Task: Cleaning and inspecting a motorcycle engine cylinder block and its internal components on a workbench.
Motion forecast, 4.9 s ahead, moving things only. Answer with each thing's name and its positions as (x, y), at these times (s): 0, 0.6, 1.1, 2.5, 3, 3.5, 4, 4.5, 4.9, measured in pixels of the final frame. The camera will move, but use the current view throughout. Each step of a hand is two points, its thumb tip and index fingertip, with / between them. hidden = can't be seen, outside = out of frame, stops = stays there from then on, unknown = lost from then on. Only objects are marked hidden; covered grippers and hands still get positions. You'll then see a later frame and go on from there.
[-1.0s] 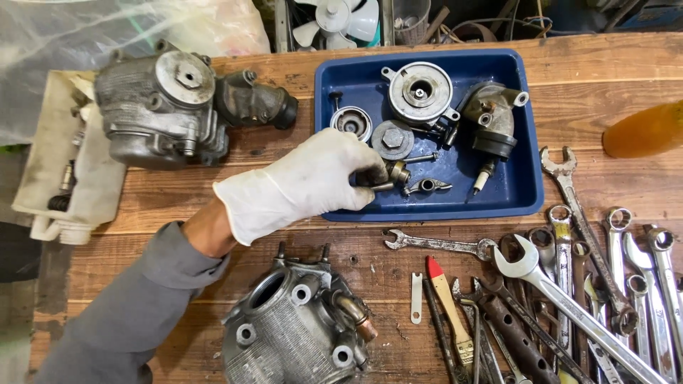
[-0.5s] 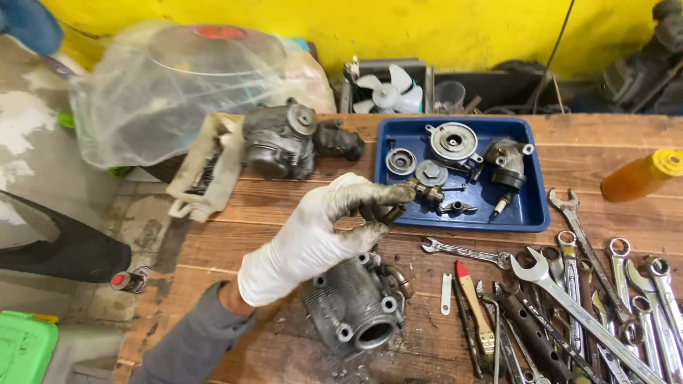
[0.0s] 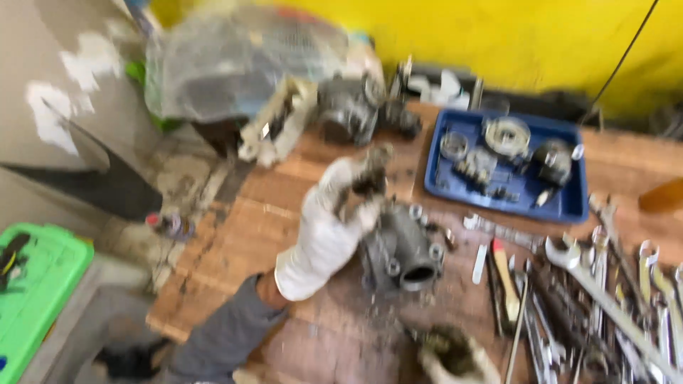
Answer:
short steel pin: (370, 183) (324, 273) (343, 288) (344, 282) (345, 284) (345, 282) (354, 289) hidden hidden
small dark metal rocker arm: (418, 336) (439, 320) (429, 292) (424, 287) (423, 289) stops
left hand: (383, 200)/(378, 167) (324, 277)/(319, 259) (337, 288)/(327, 284) (336, 288)/(330, 281) (336, 291)/(330, 283) (338, 290)/(333, 281) (348, 295)/(342, 285) (396, 319)/(400, 289) (388, 322)/(393, 294)
right hand: (424, 349)/(442, 328) (446, 339)/(472, 329) (434, 304)/(450, 291) (422, 282)/(444, 279) (419, 281)/(440, 281) (420, 283)/(436, 286) (427, 286)/(446, 289) (435, 298)/(445, 297) (435, 297)/(440, 297)

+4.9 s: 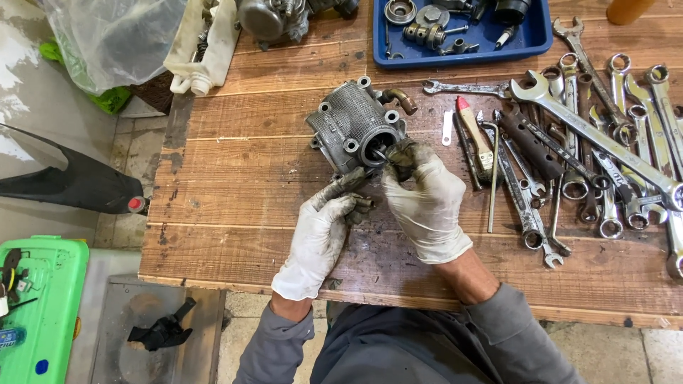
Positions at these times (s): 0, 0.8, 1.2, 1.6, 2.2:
right hand: (396, 159)/(398, 153) (381, 152)/(390, 142) (380, 152)/(387, 143) (389, 158)/(392, 148) (381, 154)/(391, 132)

